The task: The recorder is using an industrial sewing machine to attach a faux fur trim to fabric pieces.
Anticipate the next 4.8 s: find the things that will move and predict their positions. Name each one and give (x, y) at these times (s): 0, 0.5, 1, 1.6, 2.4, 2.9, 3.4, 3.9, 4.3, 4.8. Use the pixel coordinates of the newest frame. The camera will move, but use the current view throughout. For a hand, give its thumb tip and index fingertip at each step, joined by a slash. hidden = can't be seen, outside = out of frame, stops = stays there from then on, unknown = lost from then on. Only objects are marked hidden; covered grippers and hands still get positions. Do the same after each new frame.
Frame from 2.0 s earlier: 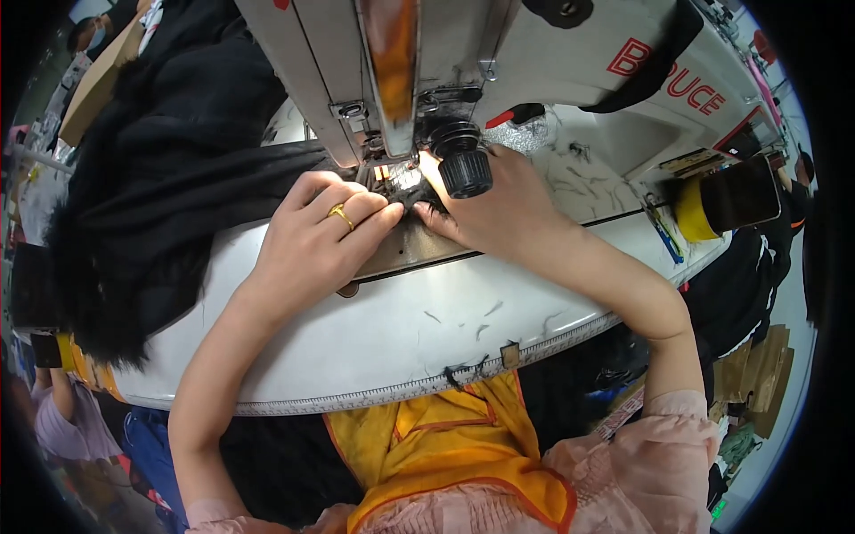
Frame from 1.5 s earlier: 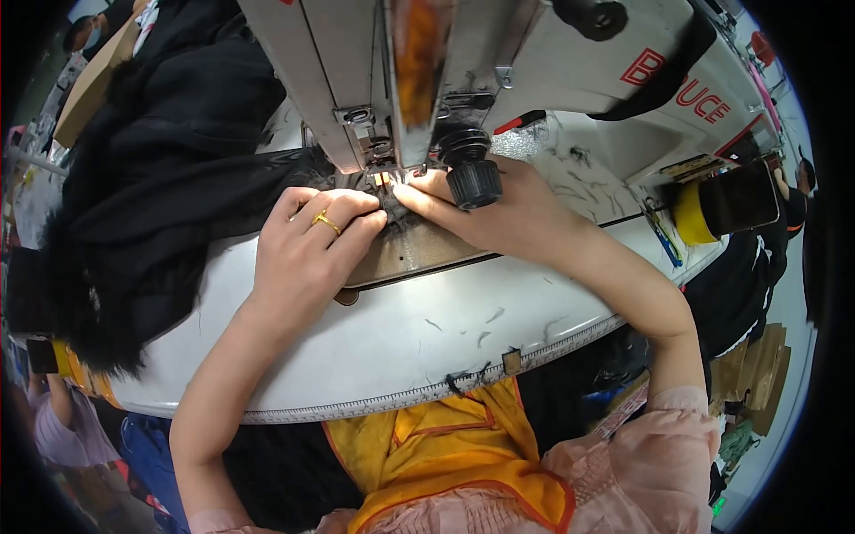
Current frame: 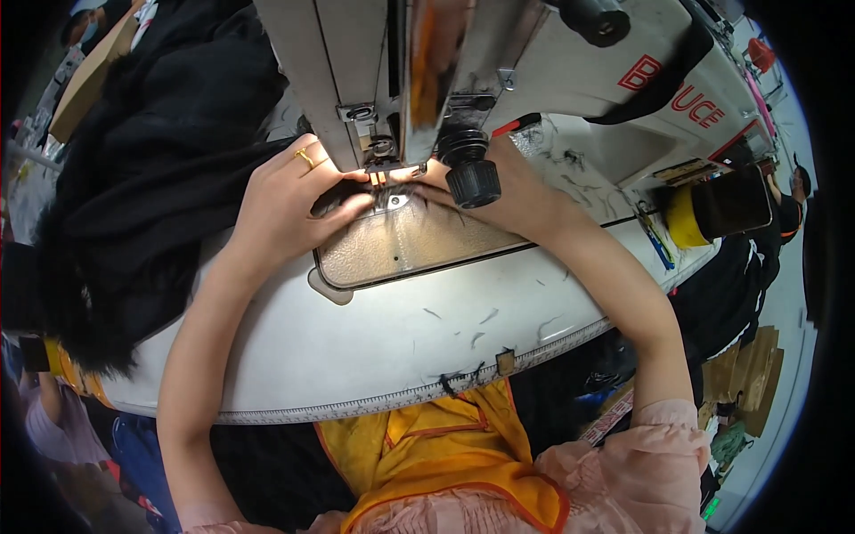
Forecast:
black garment: (180, 174) (185, 174) (170, 168) (167, 175) (157, 178) (161, 184) (157, 167) (157, 179) (176, 187) (163, 171)
black faux fur cuff trim: (387, 195) (392, 193) (399, 207) (385, 205) (378, 196) (399, 209) (373, 204) (377, 203) (400, 225) (369, 199)
left hand: (351, 204)/(355, 179) (352, 206)/(352, 190) (352, 217)/(347, 204) (325, 197)/(347, 185) (318, 179)/(329, 172) (331, 205)/(356, 191) (308, 183)/(328, 171) (324, 186)/(334, 172) (368, 223)/(369, 200) (313, 193)/(322, 186)
right hand: (428, 195)/(434, 183) (432, 193)/(419, 173) (434, 198)/(420, 174) (437, 185)/(393, 184) (439, 173)/(440, 166) (453, 182)/(423, 174) (428, 190)/(412, 180) (426, 192)/(404, 172) (432, 199)/(415, 181) (449, 185)/(456, 181)

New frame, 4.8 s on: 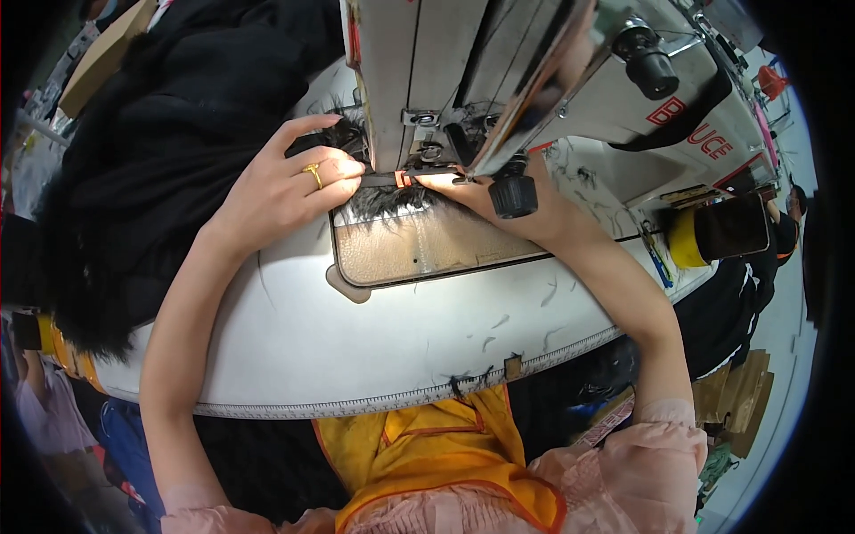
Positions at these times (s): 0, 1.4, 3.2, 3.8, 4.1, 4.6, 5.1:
black garment: (180, 154) (192, 165) (159, 163) (166, 164) (141, 188) (185, 166) (180, 182)
black faux fur cuff trim: (390, 200) (408, 226) (419, 220) (413, 208) (424, 203) (447, 206) (444, 207)
blue and yellow thread snips: (657, 259) (657, 259) (657, 259) (657, 259) (657, 259) (657, 259) (613, 213)
left hand: (332, 189)/(342, 184) (351, 210)/(362, 196) (403, 175)/(391, 169) (524, 285)/(519, 277) (409, 246)/(429, 220) (422, 277)/(458, 256) (408, 235)/(412, 231)
right hand: (465, 192)/(471, 189) (448, 206)/(443, 194) (440, 201)/(432, 186) (484, 176)/(454, 154) (460, 251)/(433, 245) (522, 295)/(516, 291) (618, 241)/(612, 204)

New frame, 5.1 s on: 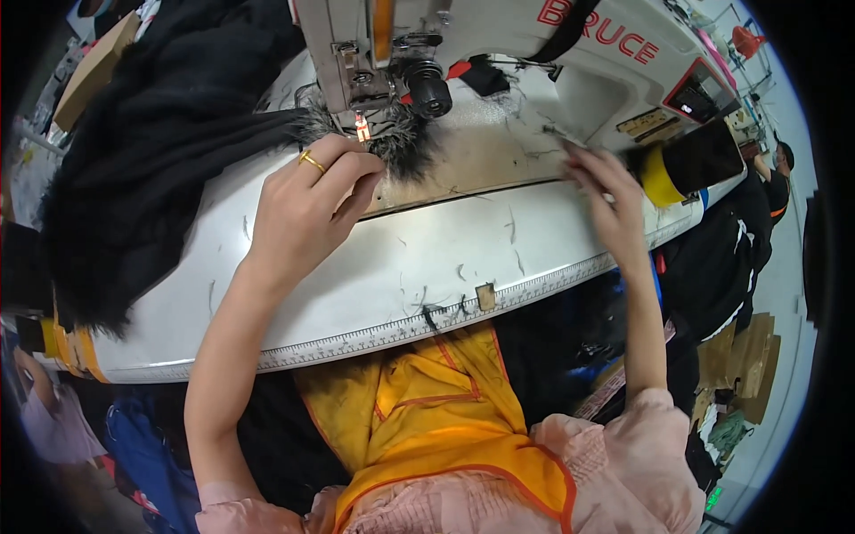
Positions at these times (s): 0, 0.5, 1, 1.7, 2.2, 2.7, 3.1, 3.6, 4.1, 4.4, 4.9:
black garment: (174, 140) (166, 134) (179, 131) (183, 130) (184, 130) (180, 136) (173, 136) (184, 139) (181, 125) stops
black faux fur cuff trim: (398, 147) (387, 146) (381, 159) (384, 168) (384, 169) (385, 172) (389, 152) (380, 179) (370, 180) (378, 185) (372, 170)
left hand: (370, 178)/(371, 170) (363, 180)/(362, 168) (352, 135)/(340, 127) (348, 144)/(337, 138) (352, 143)/(339, 137) (352, 143)/(340, 135) (339, 169)/(344, 145) (341, 182)/(348, 170) (327, 183)/(335, 170) (350, 190)/(354, 174) (337, 164)/(349, 148)
right hand: (583, 175)/(569, 139) (431, 185)/(411, 148) (422, 155)/(401, 123) (422, 153)/(401, 137) (419, 147)/(393, 129) (380, 144)/(418, 143) (449, 147)/(439, 119) (418, 167)/(402, 158) (408, 178)/(407, 160) (400, 189)/(381, 166) (430, 166)/(431, 162)

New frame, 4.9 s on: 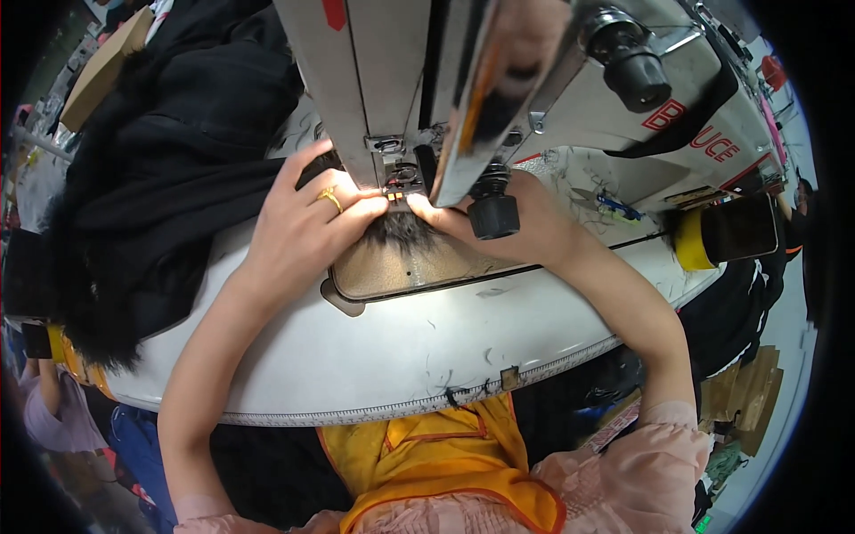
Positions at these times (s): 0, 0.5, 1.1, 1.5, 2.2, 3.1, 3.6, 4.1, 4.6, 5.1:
black garment: (187, 180) (187, 174) (171, 189) (166, 184) (151, 166) (147, 190) (166, 188) (176, 181) (174, 182) (176, 172)
black faux fur cuff trim: (401, 230) (406, 218) (357, 144) (319, 128) hidden (316, 176) (345, 186) (367, 217) (371, 222) (360, 196)
small black fabric scrap: hidden hidden hidden hidden (528, 154) (548, 159) stops
short black fur piece: hidden hidden hidden hidden hidden (467, 177) (424, 221) (424, 248) (432, 212) hidden
left hand: (362, 220)/(377, 204) (364, 210)/(375, 198) (327, 176)/(338, 146) (306, 166)/(307, 141) (353, 155)/(362, 134) (350, 254)/(364, 232) (343, 255)/(371, 235) (362, 225)/(369, 206) (378, 228)/(373, 213) (361, 201)/(367, 180)
right hand: (463, 224)/(465, 222) (460, 213)/(460, 206) (555, 129)/(556, 118) (541, 138)/(538, 131) (498, 130)/(497, 131) (477, 189)/(438, 157) (443, 230)/(419, 219) (448, 246)/(429, 230) (422, 223)/(420, 204) (428, 192)/(429, 174)

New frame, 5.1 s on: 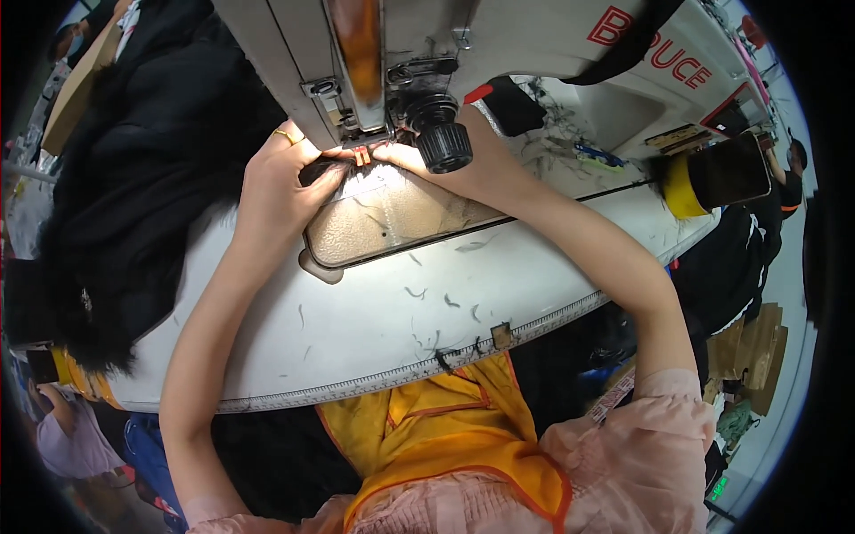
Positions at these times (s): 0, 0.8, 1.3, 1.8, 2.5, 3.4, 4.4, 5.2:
black garment: (154, 167) (142, 175) (120, 216) (107, 264) (120, 236) (101, 279) (103, 318) (139, 187)
black faux fur cuff trim: (334, 167) (311, 140) (220, 317) (246, 340) (407, 317) (202, 328) (209, 330) (305, 110)
left hand: (336, 172)/(340, 151) (296, 156)/(276, 141) (205, 318)/(212, 258) (284, 350)/(267, 315) (303, 380)/(323, 369) (205, 360)/(192, 333) (223, 387)/(193, 354) (290, 152)/(298, 139)
right hand: (400, 154)/(401, 138) (407, 146)/(433, 136) (490, 133)/(488, 111) (334, 374)/(310, 361) (495, 305)/(497, 279) (298, 360)/(279, 333) (264, 349)/(248, 350) (458, 133)/(462, 116)

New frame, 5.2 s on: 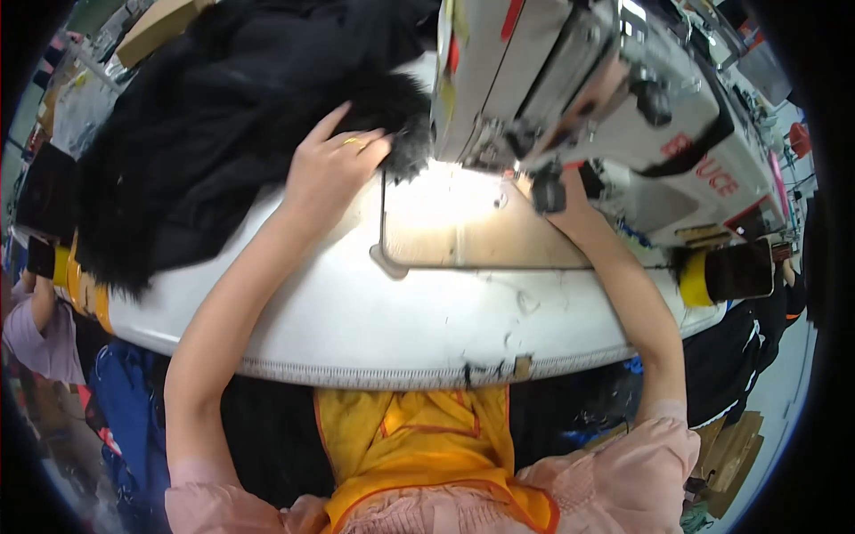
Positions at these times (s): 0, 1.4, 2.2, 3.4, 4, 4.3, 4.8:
black garment: (220, 133) (249, 129) (249, 124) (245, 122) (251, 128) stops
black faux fur cuff trim: (394, 123) (433, 215) (436, 220) (422, 219) (439, 236) (431, 235) (439, 236)
left hand: (370, 154)/(380, 146) (387, 221)/(420, 192) (391, 224)/(422, 196) (381, 209)/(398, 183) (394, 231)/(419, 206) (380, 228)/(395, 208) (400, 209)/(415, 206)
right hand: (508, 181)/(515, 167) (473, 228)/(492, 213) (474, 237)/(453, 192) (476, 221)/(475, 202) (465, 232)/(463, 199) (470, 238)/(461, 204) (474, 213)/(468, 203)

